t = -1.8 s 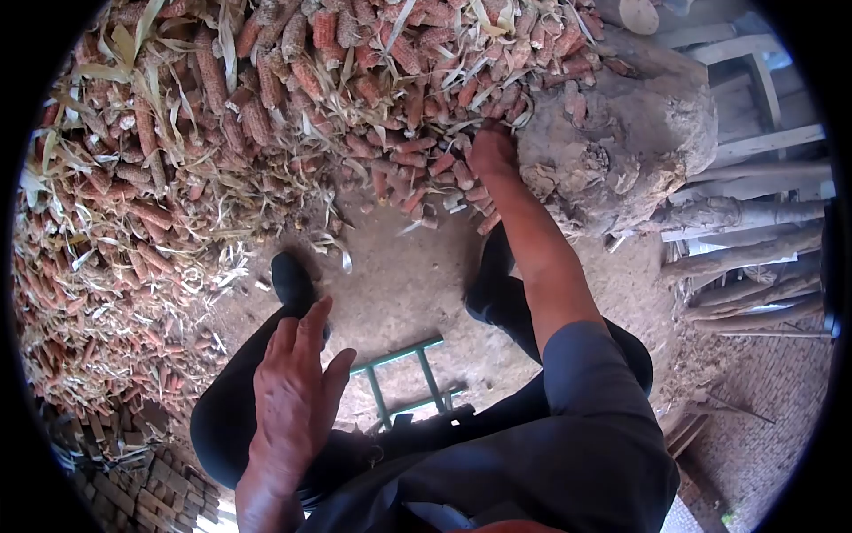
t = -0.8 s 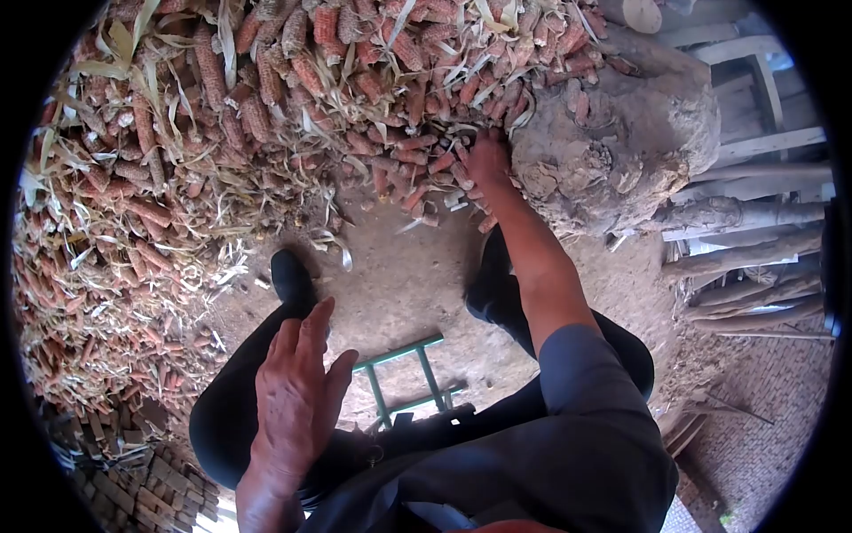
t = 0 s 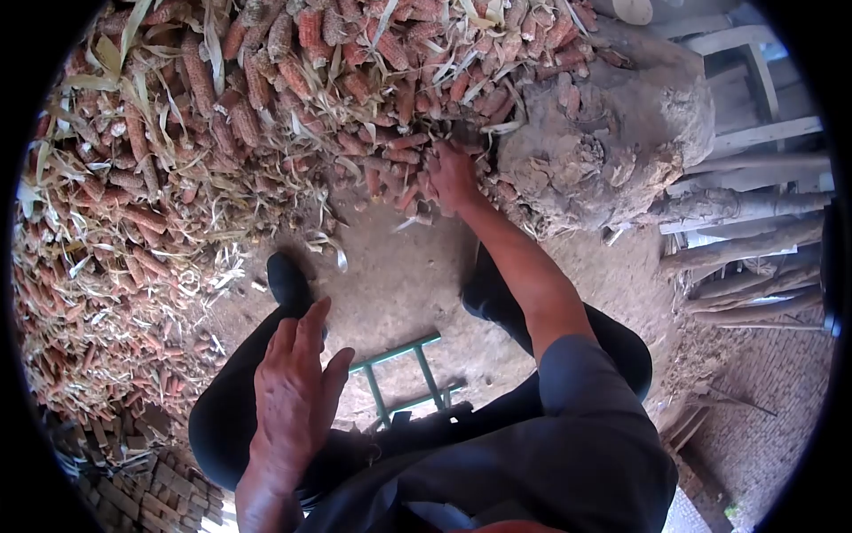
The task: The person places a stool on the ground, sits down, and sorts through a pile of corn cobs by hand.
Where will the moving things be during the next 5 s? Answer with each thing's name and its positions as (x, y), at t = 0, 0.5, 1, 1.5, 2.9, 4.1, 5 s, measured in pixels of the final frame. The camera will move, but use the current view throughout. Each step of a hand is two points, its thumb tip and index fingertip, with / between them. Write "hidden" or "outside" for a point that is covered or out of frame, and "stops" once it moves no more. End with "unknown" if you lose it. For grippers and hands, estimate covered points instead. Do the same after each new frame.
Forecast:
handful of corn cobs: (434, 171) (452, 172) (452, 172) (454, 173) (450, 192) (439, 211) hidden
left hand: (340, 358)/(325, 301) (341, 360)/(325, 304) (339, 359)/(326, 302) (341, 362)/(324, 309) (347, 361)/(329, 314) (360, 369)/(335, 319) (309, 342)/(271, 302)
right hand: (430, 158)/(438, 149) (487, 111)/(505, 104) (469, 112)/(484, 113) (445, 171)/(459, 154) (435, 190)/(464, 172) (405, 209)/(417, 187) (441, 170)/(477, 132)

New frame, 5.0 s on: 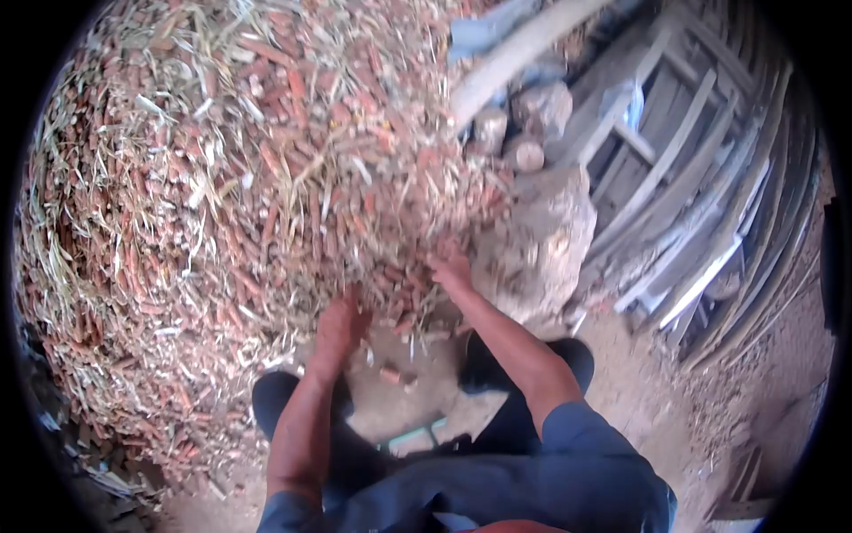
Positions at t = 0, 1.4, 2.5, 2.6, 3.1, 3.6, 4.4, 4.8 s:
left hand: (369, 313)/(358, 286) (375, 282)/(371, 256) (395, 270)/(391, 240) (395, 272)/(390, 241) (381, 272)/(379, 243) (381, 272)/(372, 248) (380, 281)/(376, 254) (377, 281)/(373, 254)
right hand: (427, 253)/(442, 242) (462, 309)/(468, 291) (512, 236)/(516, 229) (538, 224)/(545, 216) (546, 223)/(548, 221) (469, 306)/(466, 291) (461, 314)/(464, 301) (466, 317)/(468, 302)

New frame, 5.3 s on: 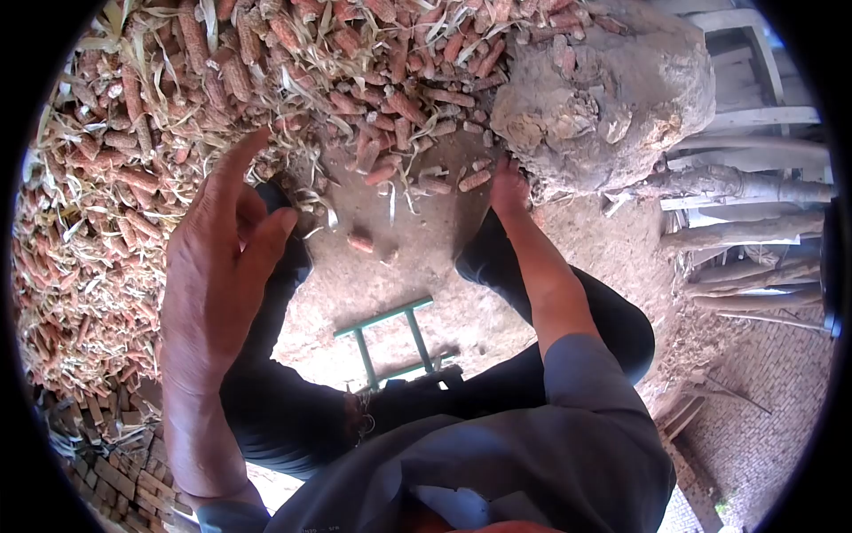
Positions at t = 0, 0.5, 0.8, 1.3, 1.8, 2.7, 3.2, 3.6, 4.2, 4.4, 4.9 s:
handful of corn cobs: (475, 179) (475, 179) (474, 182) (472, 184) (470, 170) (409, 21) hidden hidden hidden hidden hidden
left hand: (278, 217)/(264, 141) (271, 217)/(261, 138) (268, 217)/(260, 139) (270, 217)/(262, 142) (285, 214)/(262, 131) (242, 202)/(197, 136) (237, 204)/(198, 142) (215, 217)/(191, 154) (221, 227)/(205, 155) (221, 231)/(203, 156) (228, 237)/(207, 163)
right hand: (499, 178)/(504, 159) (499, 173)/(499, 161) (487, 183)/(488, 161) (469, 194)/(479, 159) (469, 186)/(468, 163) outside (389, 158)/(400, 122) (433, 217)/(437, 199) (409, 135)/(416, 111) (404, 120)/(408, 100) (438, 103)/(447, 86)

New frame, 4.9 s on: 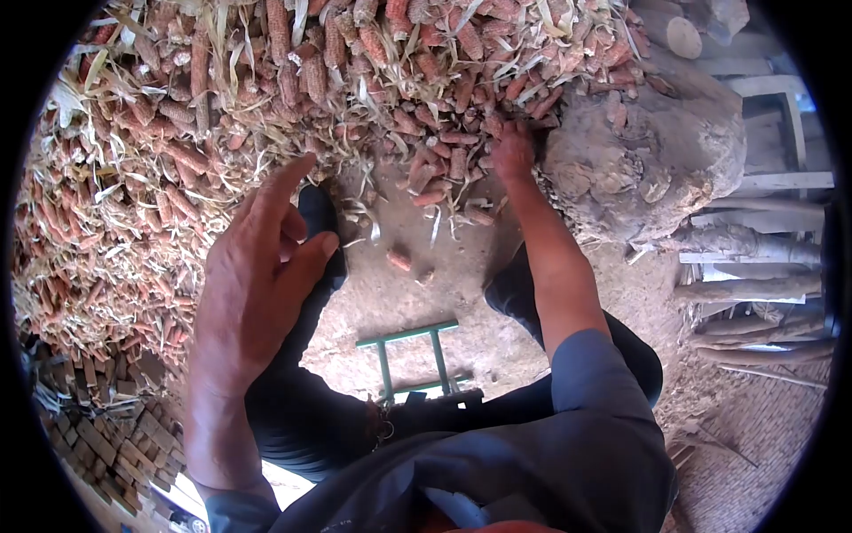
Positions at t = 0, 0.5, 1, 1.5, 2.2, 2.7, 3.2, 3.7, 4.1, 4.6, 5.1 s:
handful of corn cobs: (501, 129) (497, 140) (488, 155) (484, 160) (476, 212) (556, 161) hidden hidden hidden hidden hidden
handful of corn cobs: hidden hidden hidden hidden hidden hidden hidden (472, 217) (480, 214) (472, 190) (446, 159)
left hand: (323, 246)/(308, 167) (334, 237)/(328, 161) (335, 237)/(330, 161) (335, 236)/(327, 161) (337, 246)/(319, 158) (300, 228)/(264, 152) (294, 220)/(254, 145) (301, 220)/(279, 144) (308, 228)/(289, 160) (300, 234)/(290, 164) (290, 239)/(276, 163)
right hand: (495, 138)/(505, 123) (503, 148)/(504, 124) (500, 166)/(497, 139) (494, 176)/(494, 151) (460, 219)/(473, 214) (563, 147)/(552, 142) (461, 209)/(484, 163) (462, 273)/(472, 257) (482, 231)/(483, 218) (469, 207)/(476, 195) (441, 174)/(447, 134)

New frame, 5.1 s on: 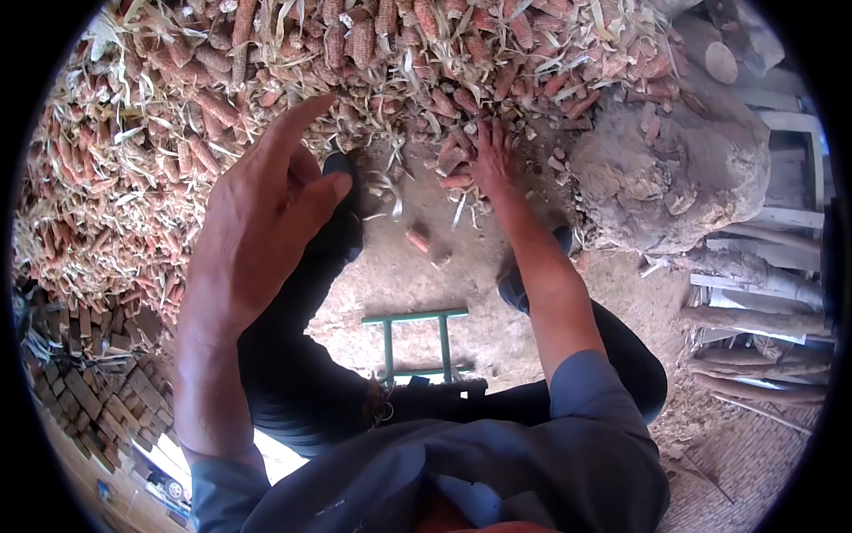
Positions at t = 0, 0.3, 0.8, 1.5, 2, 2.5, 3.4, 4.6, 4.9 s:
handful of corn cobs: (479, 144) (477, 142) (475, 144) (453, 252) hidden hidden hidden hidden hidden
left hand: (331, 185)/(327, 107) (330, 187)/(330, 109) (337, 186)/(335, 107) (349, 202)/(335, 109) (336, 173)/(304, 95) (306, 171)/(291, 99) (318, 186)/(308, 112) (304, 190)/(299, 111) (306, 188)/(301, 109)
right hand: (473, 159)/(483, 119) (473, 158)/(478, 121) (472, 157)/(473, 133) (442, 244)/(442, 245) unknown

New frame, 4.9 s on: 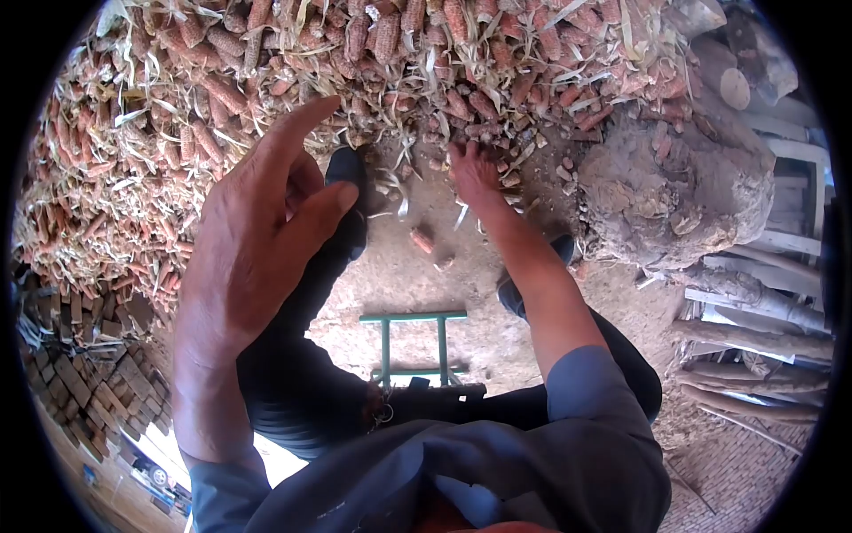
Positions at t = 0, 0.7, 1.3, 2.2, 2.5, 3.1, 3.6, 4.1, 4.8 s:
handful of corn cobs: (466, 155) (490, 149) (489, 145) (505, 269) hidden hidden hidden hidden hidden
left hand: (337, 195)/(333, 107) (340, 194)/(333, 110) (342, 198)/(335, 112) (350, 202)/(326, 102) (347, 179)/(323, 97) (349, 156)/(327, 82) (331, 159)/(301, 72) (418, 187)/(369, 66) (325, 204)/(306, 103)
right hand: (455, 171)/(455, 145) (473, 151)/(484, 114) (480, 160)/(483, 132) (493, 235)/(499, 240) unknown

